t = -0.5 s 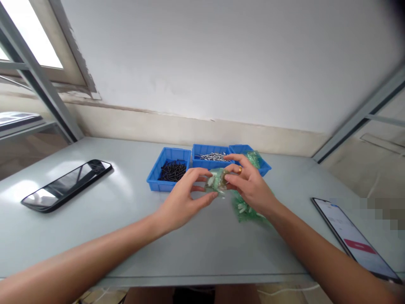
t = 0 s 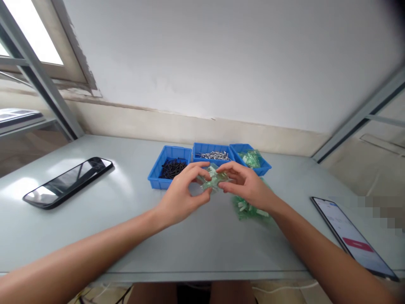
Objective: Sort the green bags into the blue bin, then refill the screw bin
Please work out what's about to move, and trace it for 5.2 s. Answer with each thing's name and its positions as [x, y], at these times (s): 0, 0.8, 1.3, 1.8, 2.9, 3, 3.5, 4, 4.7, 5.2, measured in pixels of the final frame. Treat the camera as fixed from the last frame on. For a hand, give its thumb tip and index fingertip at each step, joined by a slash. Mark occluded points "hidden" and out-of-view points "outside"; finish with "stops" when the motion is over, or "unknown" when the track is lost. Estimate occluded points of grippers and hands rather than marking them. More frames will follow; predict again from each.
left hand: [209, 190]/[210, 186] [208, 177]/[209, 179] [208, 177]/[208, 177] [210, 176]/[204, 173] [212, 181]/[208, 181] [212, 180]/[207, 180] [213, 185]/[214, 186] [215, 190]/[213, 193] [215, 183]/[216, 189] [213, 179]/[213, 178]
right hand: [220, 186]/[217, 176] [220, 181]/[216, 174] [222, 177]/[219, 168] [222, 174]/[222, 168] [219, 177]/[220, 161] [220, 178]/[217, 166] [216, 187]/[216, 179] [216, 187]/[217, 186] [217, 186]/[217, 181] [216, 183]/[219, 179]

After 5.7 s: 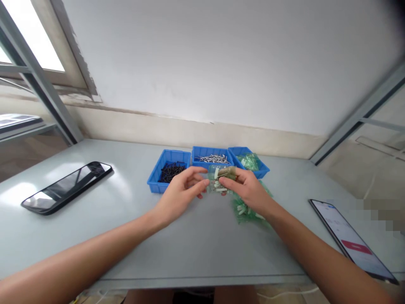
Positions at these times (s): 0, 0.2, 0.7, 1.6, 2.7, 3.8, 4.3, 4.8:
green bag of small parts: [220, 179] [218, 178] [249, 161] stops
green bag of small parts: hidden [238, 192] [238, 192] [238, 192] [217, 178] [215, 182] stops
left hand: [211, 181]/[210, 176] [210, 180]/[208, 183] [214, 199]/[218, 197] [217, 207]/[221, 206] [212, 180]/[214, 182] [213, 183]/[207, 179] [209, 178]/[204, 173] [208, 179]/[204, 174]
right hand: [220, 179]/[215, 179] [221, 178]/[216, 178] [251, 161]/[252, 163] [247, 156]/[251, 157] [228, 173]/[226, 168] [221, 180]/[217, 183] [223, 178]/[220, 187] [222, 178]/[223, 189]

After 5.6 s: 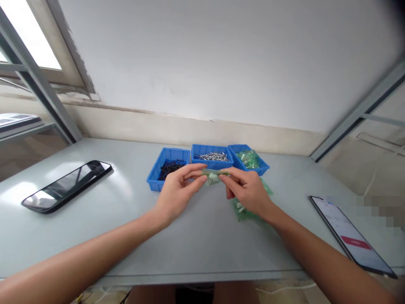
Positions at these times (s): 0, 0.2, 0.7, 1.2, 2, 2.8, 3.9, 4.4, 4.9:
green bag of small parts: [213, 177] [215, 174] [213, 177] [214, 176] [216, 181] [216, 185] [214, 188] stops
left hand: [207, 177]/[207, 167] [206, 177]/[209, 174] [210, 183]/[210, 170] [209, 180]/[207, 166] [215, 190]/[213, 177] [210, 183]/[212, 182] [212, 182]/[208, 166] [215, 186]/[211, 188] [215, 189]/[212, 188]
right hand: [221, 178]/[215, 180] [227, 179]/[218, 173] [223, 182]/[216, 173] [219, 185]/[218, 161] [222, 180]/[217, 171] [222, 181]/[218, 174] [217, 186]/[218, 191] [216, 183]/[214, 186] [213, 184]/[219, 191]

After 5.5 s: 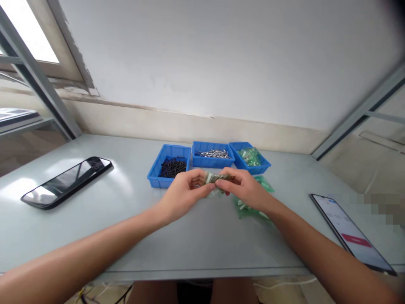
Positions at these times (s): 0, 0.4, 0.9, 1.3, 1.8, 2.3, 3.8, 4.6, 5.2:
green bag of small parts: [215, 182] [211, 183] [213, 186] [211, 186] [212, 183] [210, 177] [215, 173] [213, 179] [210, 177]
left hand: [218, 187]/[214, 189] [215, 187]/[208, 190] [216, 188]/[212, 197] [215, 189]/[206, 198] [216, 187]/[212, 193] [211, 182]/[209, 190] [213, 179]/[210, 187] stops
right hand: [216, 183]/[221, 189] [216, 185]/[220, 193] [218, 181]/[221, 188] [216, 183]/[222, 189] [218, 179]/[220, 184] [217, 181]/[218, 183] [224, 171]/[227, 182] [221, 176]/[228, 187] [219, 174]/[223, 174]

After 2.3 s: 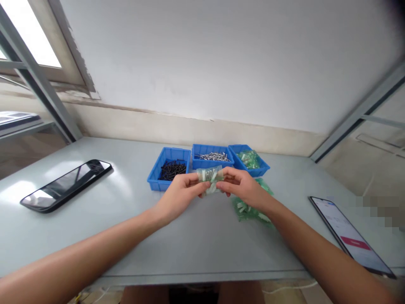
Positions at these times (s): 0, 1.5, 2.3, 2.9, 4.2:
left hand: [211, 184]/[209, 193] [213, 181]/[210, 189] [212, 178]/[210, 189] [212, 180]/[209, 192] [209, 178]/[208, 178]
right hand: [217, 184]/[218, 185] [224, 174]/[227, 185] [221, 178]/[228, 190] [219, 177]/[223, 176] [222, 176]/[219, 181]

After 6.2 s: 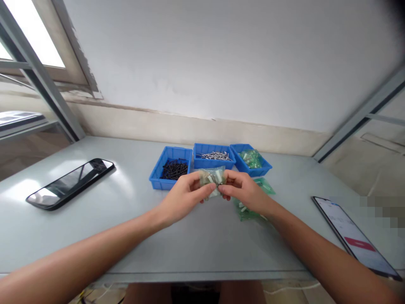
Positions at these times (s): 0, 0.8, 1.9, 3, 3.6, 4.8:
green bag of small parts: [213, 181] [212, 174] [218, 175] [249, 157] [252, 157] [253, 157]
green bag of small parts: [244, 209] [244, 209] [244, 209] [244, 209] [244, 209] [216, 185]
left hand: [217, 185]/[214, 191] [215, 181]/[211, 191] [214, 181]/[215, 181] [220, 213]/[227, 213] [224, 222]/[229, 215] [211, 178]/[207, 176]
right hand: [218, 190]/[223, 192] [218, 181]/[223, 183] [223, 176]/[220, 176] [257, 155]/[254, 149] [255, 152]/[251, 147] [220, 189]/[219, 182]

